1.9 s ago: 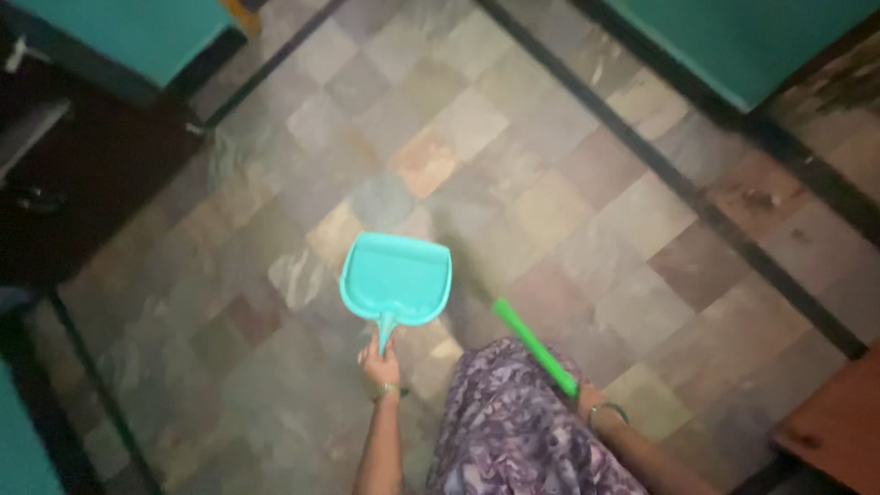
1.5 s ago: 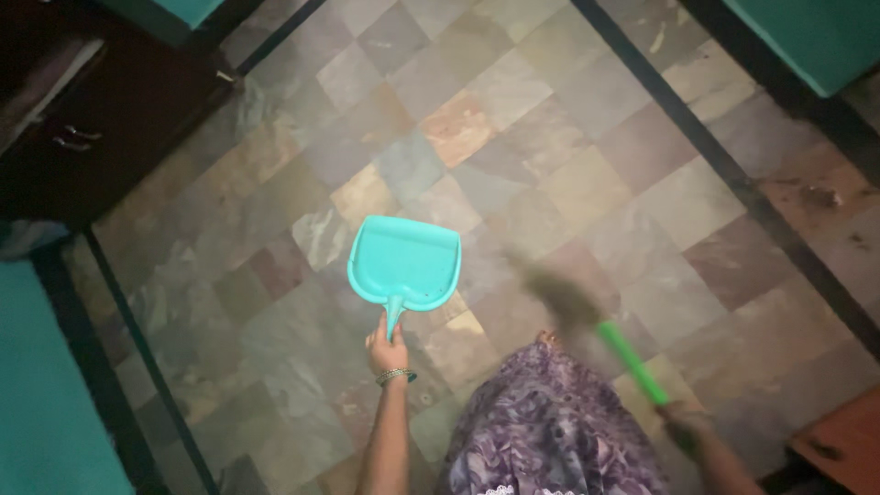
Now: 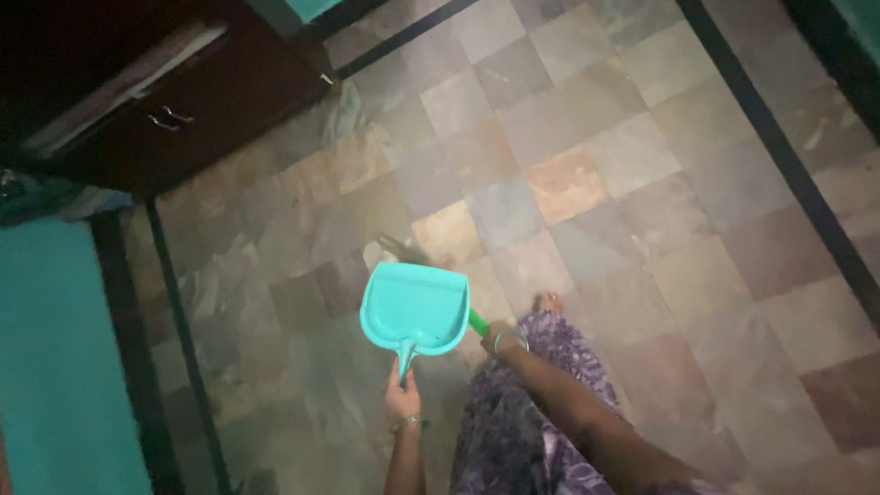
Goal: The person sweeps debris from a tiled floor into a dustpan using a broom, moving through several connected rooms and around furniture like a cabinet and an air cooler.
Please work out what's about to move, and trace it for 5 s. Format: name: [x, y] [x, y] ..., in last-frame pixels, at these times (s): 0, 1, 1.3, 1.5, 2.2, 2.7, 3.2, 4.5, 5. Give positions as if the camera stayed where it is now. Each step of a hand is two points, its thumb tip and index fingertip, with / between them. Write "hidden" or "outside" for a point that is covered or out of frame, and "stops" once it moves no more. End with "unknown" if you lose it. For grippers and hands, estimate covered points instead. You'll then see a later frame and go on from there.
turquoise plastic dustpan: [415, 311] [420, 171] [410, 138] [403, 120] [367, 86] [402, 25] outside outside outside
grass broom with green handle: [472, 316] [460, 139] [539, 100] [587, 62] [506, 21] outside outside outside outside
left hand: [409, 365]/[395, 349] [415, 222]/[401, 210] [402, 186]/[388, 171] [390, 166]/[379, 153] [356, 128]/[345, 116] [387, 64]/[376, 51] outside outside outside
right hand: [481, 341]/[490, 336] [493, 193]/[503, 191] [540, 150]/[542, 162] [546, 125]/[550, 141] [513, 72]/[508, 80] [502, 28]/[515, 33] [612, 9]/[618, 15] outside outside

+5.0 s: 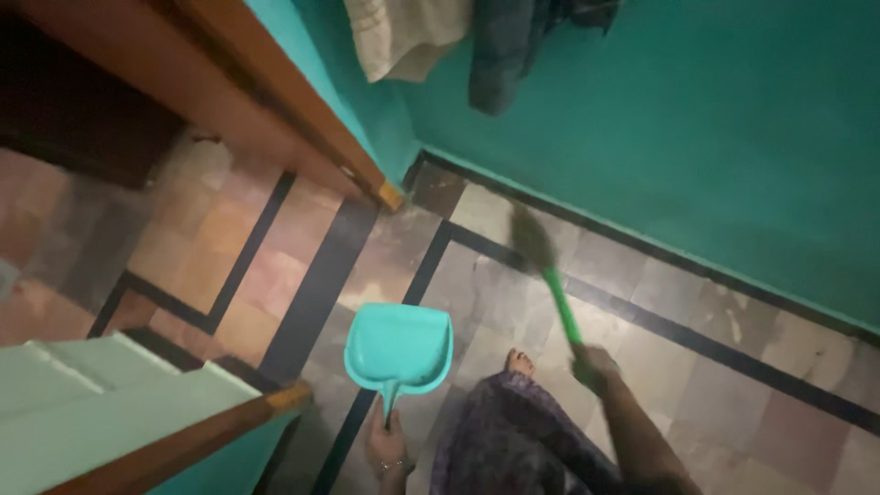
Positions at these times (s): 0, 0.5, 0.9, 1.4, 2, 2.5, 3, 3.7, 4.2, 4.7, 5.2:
turquoise plastic dustpan: [399, 351] [448, 322] [506, 342] [639, 364] [723, 383] [782, 376] [845, 372] outside outside outside outside
grass broom with green handle: [553, 279] [635, 328] [619, 366] [725, 390] outside outside [778, 437] outside outside outside outside
left hand: [395, 411]/[379, 395] [428, 376]/[418, 356] [475, 389]/[470, 368] [591, 396]/[589, 371] [665, 416]/[665, 388] [722, 402]/[721, 374] [777, 380]/[785, 358] [854, 396]/[848, 369] outside outside outside
right hand: [568, 358]/[568, 343] [594, 402]/[606, 401] [615, 430]/[617, 440] [697, 478]/[702, 487] outside outside outside outside outside outside outside

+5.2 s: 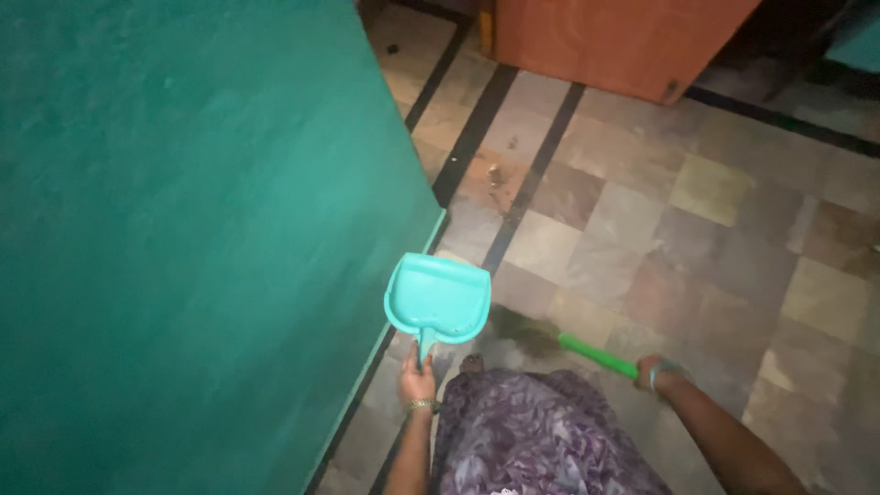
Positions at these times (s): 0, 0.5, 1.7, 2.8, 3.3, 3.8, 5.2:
turquoise plastic dustpan: [437, 300] [446, 270] [416, 282] [459, 215] [467, 178] [464, 157] [444, 108]
grass broom with green handle: [569, 342] [562, 301] [545, 270] [539, 167] [570, 117] [504, 83] [470, 68]
left hand: [429, 354]/[415, 339] [422, 315]/[415, 297] [392, 329]/[383, 309] [444, 256]/[434, 241] [445, 211]/[438, 197] [443, 189]/[436, 177] [454, 143]/[438, 139]
right hand: [631, 382]/[634, 368] [614, 396]/[623, 386] [532, 343]/[539, 344] [538, 211]/[544, 223] [567, 170]/[580, 174] [523, 138]/[530, 145] [498, 105]/[503, 116]

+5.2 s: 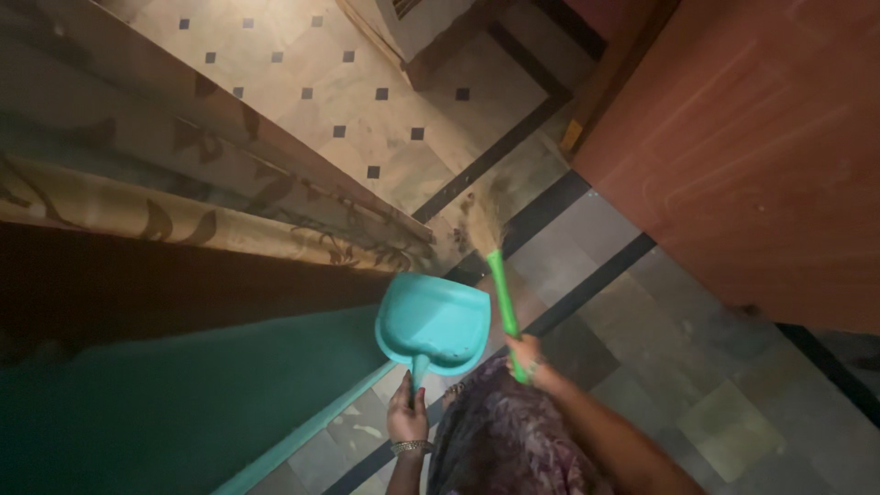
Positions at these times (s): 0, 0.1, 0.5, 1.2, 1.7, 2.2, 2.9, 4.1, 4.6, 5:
turquoise plastic dustpan: [433, 326] [433, 327] [432, 336] [439, 330] [452, 310] [453, 286] [432, 248] [418, 241] [417, 245] [426, 242]
grass broom with green handle: [495, 263] [504, 264] [517, 355] [504, 307] [523, 231] [534, 227] [515, 165] [451, 170] [469, 120] [390, 97]
left hand: [421, 389]/[406, 371] [421, 391]/[408, 373] [421, 399]/[408, 382] [429, 391]/[416, 374] [443, 369]/[428, 353] [441, 343]/[429, 328] [426, 297]/[418, 303] [432, 288]/[413, 282] [434, 292]/[416, 288] [445, 290]/[427, 283]
right hand: [502, 334]/[504, 344] [525, 351]/[529, 350] [608, 407]/[614, 404] [588, 347]/[583, 333] [609, 266]/[610, 257] [606, 249]/[611, 241] [575, 150]/[581, 152] [462, 206]/[469, 214] [483, 175]/[493, 178] [416, 138]/[425, 147]

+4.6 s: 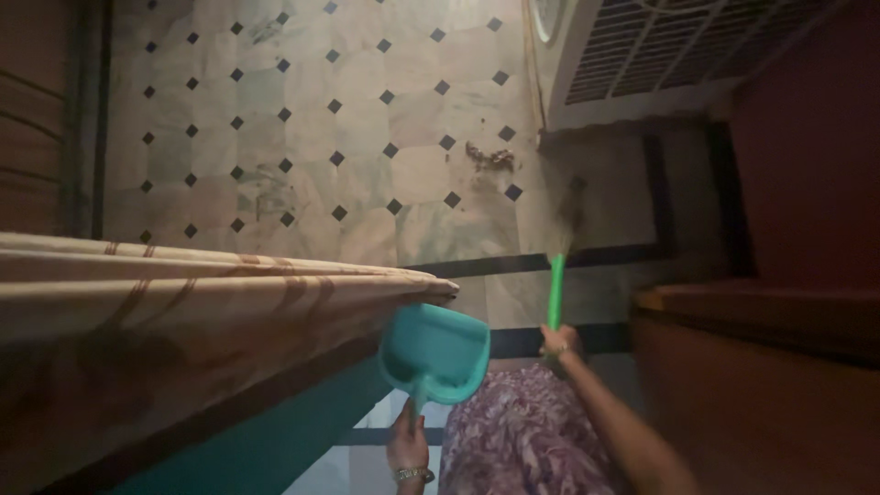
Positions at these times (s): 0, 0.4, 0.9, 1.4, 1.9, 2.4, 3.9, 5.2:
turquoise plastic dustpan: [435, 355] [444, 357] [453, 348] [460, 342] [466, 308] [442, 263] [411, 219] [400, 201]
grass broom with green handle: [558, 264] [503, 191] [518, 288] [548, 193] [526, 234] [521, 77] [520, 169] [477, 54]
left hand: [421, 414]/[408, 395] [431, 418]/[420, 398] [440, 408]/[427, 389] [451, 404]/[439, 383] [456, 367]/[443, 348] [429, 317]/[415, 304] [407, 269]/[390, 256] [412, 236]/[392, 229]
right hand: [536, 324]/[544, 330] [501, 244]/[504, 254] [611, 340]/[612, 324] [610, 212]/[623, 220] [594, 261]/[598, 253] [560, 147]/[571, 140] [522, 231]/[523, 243] [442, 107]/[443, 113]

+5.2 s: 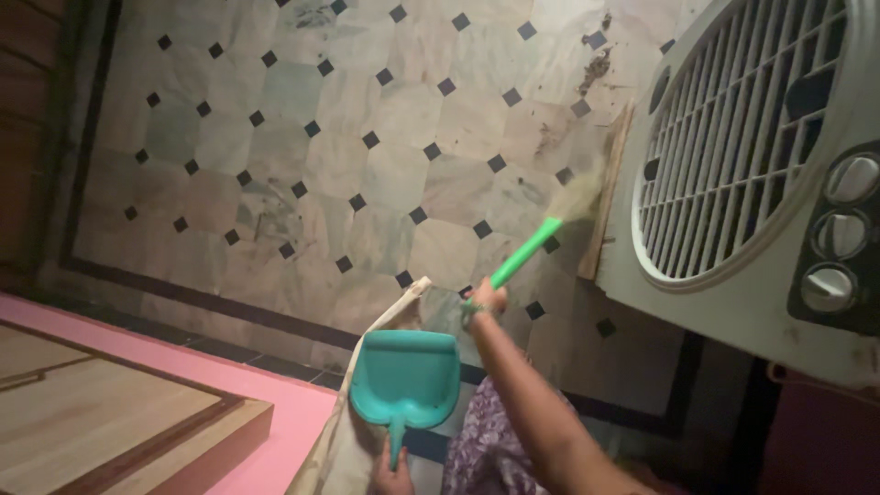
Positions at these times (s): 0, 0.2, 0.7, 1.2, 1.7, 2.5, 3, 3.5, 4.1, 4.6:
turquoise plastic dustpan: [406, 381] [406, 384] [408, 378] [415, 327] [395, 240] [364, 194] [380, 174] [371, 171] [359, 165] [381, 101]
grass broom with green handle: [547, 228] [535, 205] [567, 200] [577, 248] [547, 215] [476, 112] [623, 46] [516, 174] [567, 141] [620, 129]
left hand: [406, 440]/[387, 422] [406, 444]/[389, 425] [411, 437]/[392, 417] [410, 393]/[391, 375] [384, 300]/[368, 282] [352, 248]/[337, 229] [367, 227]/[352, 206] [360, 227]/[346, 211] [347, 223]/[333, 204] [366, 157]/[350, 140]
right hand: [487, 274]/[485, 280] [501, 241]/[499, 249] [541, 303]/[551, 300] [608, 330]/[620, 326] [565, 287]/[581, 290] [493, 177]/[505, 179] [591, 98]/[605, 121] [555, 258]/[569, 261] [584, 250]/[606, 244] [604, 242]/[627, 238]

